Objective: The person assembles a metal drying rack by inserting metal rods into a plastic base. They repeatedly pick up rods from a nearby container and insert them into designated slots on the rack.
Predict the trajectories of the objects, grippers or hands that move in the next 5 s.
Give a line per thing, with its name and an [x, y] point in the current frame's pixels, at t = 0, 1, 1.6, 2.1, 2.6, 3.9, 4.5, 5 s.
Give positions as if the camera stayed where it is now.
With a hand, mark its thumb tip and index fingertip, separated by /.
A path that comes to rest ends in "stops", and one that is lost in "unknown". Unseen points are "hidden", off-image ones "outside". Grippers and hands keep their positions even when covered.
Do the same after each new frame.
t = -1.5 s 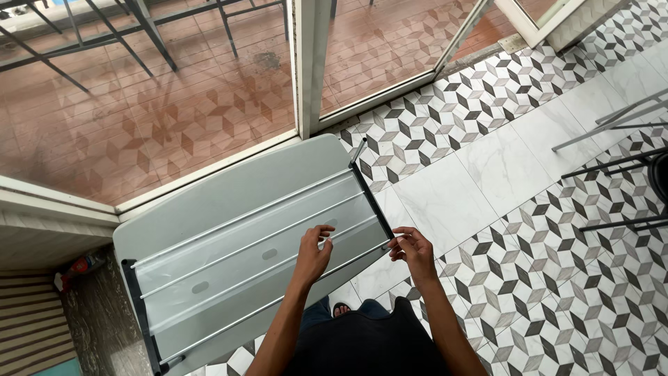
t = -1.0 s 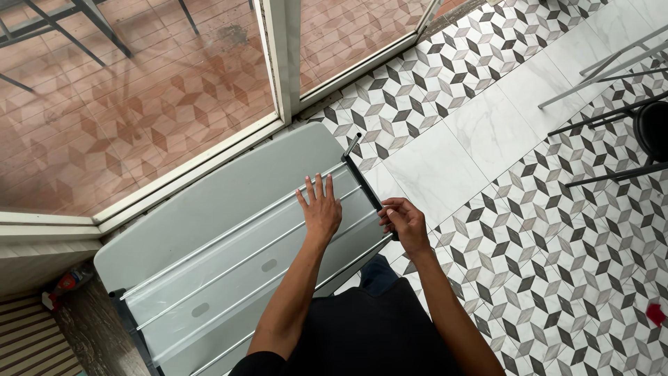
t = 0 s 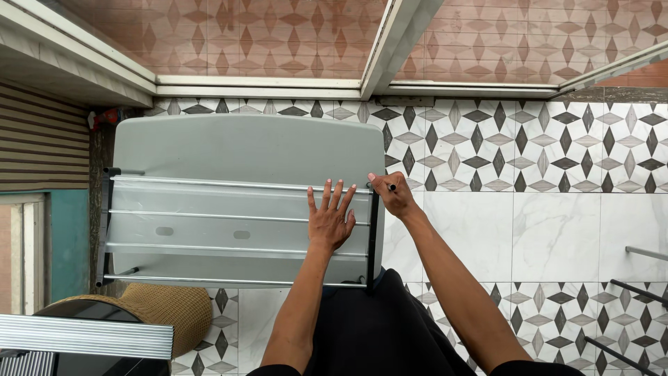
silver connecting tube: [384, 187] [387, 186] [389, 188] [415, 151] [331, 228] outside outside outside
left hand: [351, 212]/[353, 185] [352, 211]/[354, 184] [352, 211]/[354, 183] [352, 206]/[355, 179] [310, 277]/[307, 264] outside outside outside
right hand: [373, 173]/[390, 195] [379, 168]/[384, 197] [384, 167]/[386, 198] [435, 117]/[436, 148] [333, 203]/[323, 206] outside outside outside

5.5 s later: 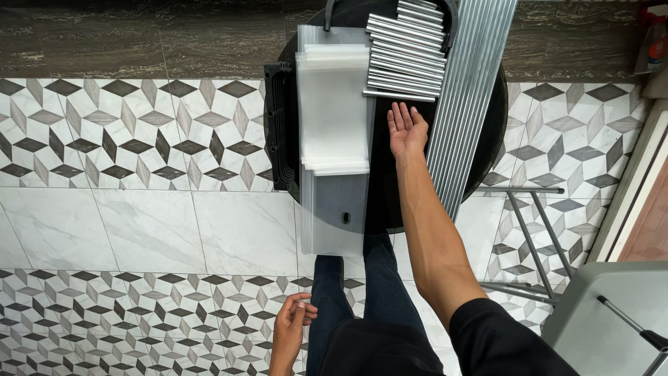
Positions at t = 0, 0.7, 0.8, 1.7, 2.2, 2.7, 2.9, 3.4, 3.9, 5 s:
metal rod rack shelf with black ends: [658, 345] [658, 345] [658, 345] [658, 345] [658, 345] outside outside outside outside outside
short metal leg with black cap: [620, 314] [620, 314] [620, 314] [620, 314] [620, 314] outside outside outside outside outside
left hand: [302, 304]/[311, 300] [318, 302]/[329, 301] [335, 308]/[346, 308] outside outside outside outside outside outside outside
right hand: [414, 111]/[412, 107] [425, 343]/[417, 330] [428, 372]/[419, 357] outside outside outside outside outside outside outside

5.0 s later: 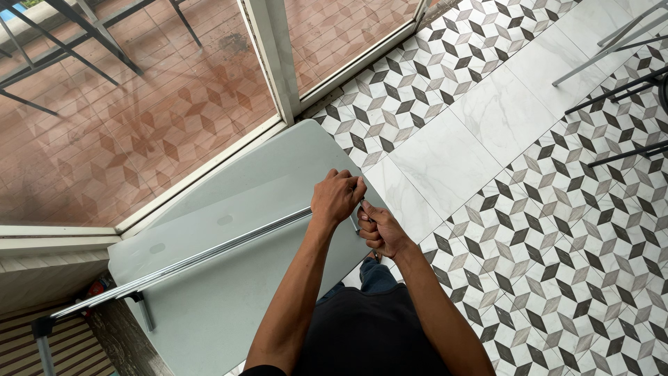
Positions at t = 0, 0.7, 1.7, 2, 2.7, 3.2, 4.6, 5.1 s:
metal rod rack shelf with black ends: [214, 253] [207, 247] [217, 235] [218, 234] [216, 247] [215, 239] [204, 229] [196, 231]
translucent plastic liner sheet: [224, 219] [217, 217] [208, 206] stops
short metal leg with black cap: [364, 212] [355, 248] [332, 241] stops
short metal leg with black cap: [354, 225] [347, 217] [348, 214] [348, 214] [353, 205] stops
short metal leg with black cap: [46, 356] [39, 363] [43, 359] [42, 358] outside [41, 367] [35, 341] [25, 342]
short metal leg with black cap: [146, 315] [147, 310] [162, 283] [166, 280] [169, 294] [179, 288] [174, 275] [168, 281]
left hand: [362, 178]/[356, 193] [348, 169]/[346, 186] [354, 164]/[351, 179] [356, 163]/[352, 177] [351, 164]/[348, 180] [342, 152]/[343, 169] [325, 141]/[334, 161] [322, 144]/[330, 167]
right hand: [366, 199]/[367, 219] [352, 254]/[346, 251] [335, 230]/[339, 213] [344, 210]/[350, 196] [347, 197]/[344, 205] [348, 193]/[349, 199] [354, 184]/[352, 193] [353, 190]/[351, 203]

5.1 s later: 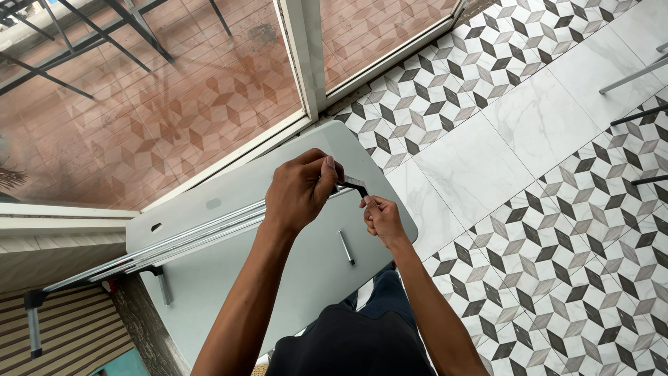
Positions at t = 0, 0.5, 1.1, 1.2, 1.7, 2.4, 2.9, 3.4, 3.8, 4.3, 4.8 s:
metal rod rack shelf with black ends: [198, 235] [198, 229] [205, 229] [206, 228] [212, 223] [201, 232] [193, 227] [189, 231] [196, 238] [181, 254] [178, 249]
short metal leg with black cap: [369, 209] [370, 216] [364, 229] [362, 231] [356, 238] [335, 234] stops
short metal leg with black cap: [34, 332] [29, 322] [52, 334] [57, 323] [62, 323] [29, 336] [21, 328] [60, 303] [78, 305] [79, 309] [80, 311]
short metal leg with black cap: [164, 289] [162, 289] [162, 281] [163, 280] [163, 280] [129, 300] [102, 307] [106, 314] hidden hidden hidden
left hand: [329, 158]/[338, 181] [322, 155]/[332, 178] [349, 154]/[346, 173] [359, 153]/[353, 169] [365, 145]/[356, 159] [262, 196]/[263, 192] [100, 318]/[93, 306] [63, 301]/[57, 298] [71, 302]/[87, 308] [73, 302]/[95, 307] [71, 305]/[93, 312]
right hand: [367, 197]/[364, 210] [370, 200]/[363, 212] [361, 231]/[364, 226] [358, 233]/[362, 226] [355, 235]/[358, 224] [364, 190]/[363, 159] [309, 167]/[300, 165] [319, 158]/[311, 157] [164, 250]/[167, 241] [97, 291]/[79, 292] [96, 290]/[80, 291]

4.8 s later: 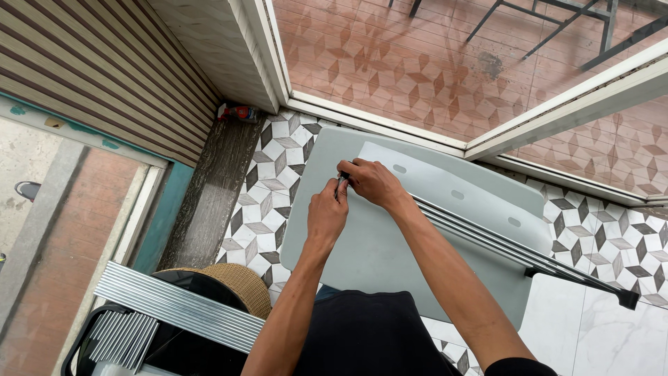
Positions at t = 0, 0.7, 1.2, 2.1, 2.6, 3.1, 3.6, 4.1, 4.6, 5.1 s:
metal rod rack shelf with black ends: [470, 232] [471, 225] [474, 226] [473, 230] [438, 199] [438, 191] [448, 189] [452, 190] [434, 194] [463, 205]
short metal leg with black cap: [450, 294] [450, 294] [450, 294] [450, 294] [450, 294] [450, 294] [453, 260] [431, 230] [399, 227] [410, 227]
short metal leg with black cap: [453, 288] [453, 288] [453, 288] [453, 288] [453, 288] [453, 288] [461, 261] [438, 230] [403, 228] [410, 225]
short metal leg with black cap: [340, 187] [340, 207] [334, 228] [319, 290] [408, 254] [522, 232] [594, 230] [563, 212] [441, 226] [402, 228]
short metal leg with black cap: hidden hidden hidden [329, 213] [323, 201] [354, 189] [382, 187] [364, 184] [324, 190] [329, 189]
left hand: [346, 179]/[341, 195] [344, 188]/[341, 196] [336, 184]/[338, 204] [328, 243]/[337, 251] [375, 276]/[377, 268] [431, 268]/[427, 252] [461, 275]/[457, 247] [411, 246]/[410, 224] [368, 241]/[358, 216] [324, 223]/[310, 208]
right hand: [349, 179]/[344, 169] [349, 180]/[341, 172] [347, 182]/[342, 175] [351, 183]/[340, 165] [472, 207]/[466, 198] [529, 219]/[523, 209] [530, 218]/[526, 210] [539, 217]/[534, 210] [532, 225]/[529, 220] [421, 190]/[420, 180]

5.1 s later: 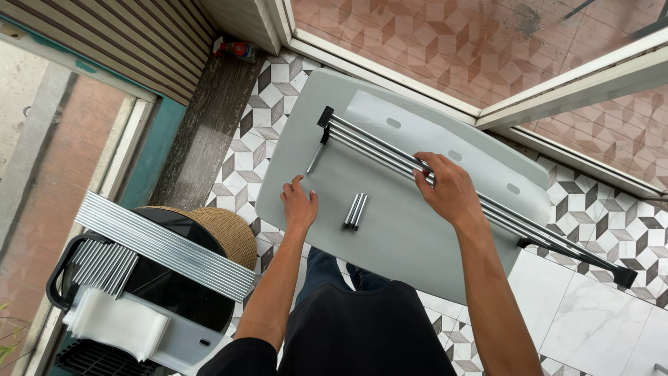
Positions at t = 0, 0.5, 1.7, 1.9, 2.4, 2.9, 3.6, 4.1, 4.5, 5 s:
metal rod rack shelf with black ends: [459, 193] [460, 198] [502, 200] [493, 200] [496, 202] [505, 201] [506, 204] [505, 205] [501, 203] [496, 204]
short metal leg with black cap: [315, 159] [310, 159] [328, 168] [335, 166] [336, 165] [337, 176] [340, 168] stops
left hand: [313, 193]/[299, 176] [313, 151]/[317, 149] [333, 148]/[342, 162] [345, 155]/[348, 164] [347, 154]/[344, 165] [343, 160]/[355, 172] [349, 160]/[348, 159] [349, 161]/[348, 168] [346, 159]/[346, 170] [347, 159]/[345, 174]
right hand: [416, 172]/[417, 160] [437, 174]/[436, 158] [499, 192]/[499, 172] [491, 192]/[486, 171] [493, 186]/[491, 163] [503, 191]/[499, 169] [491, 191]/[486, 168] [485, 192]/[483, 169] stops

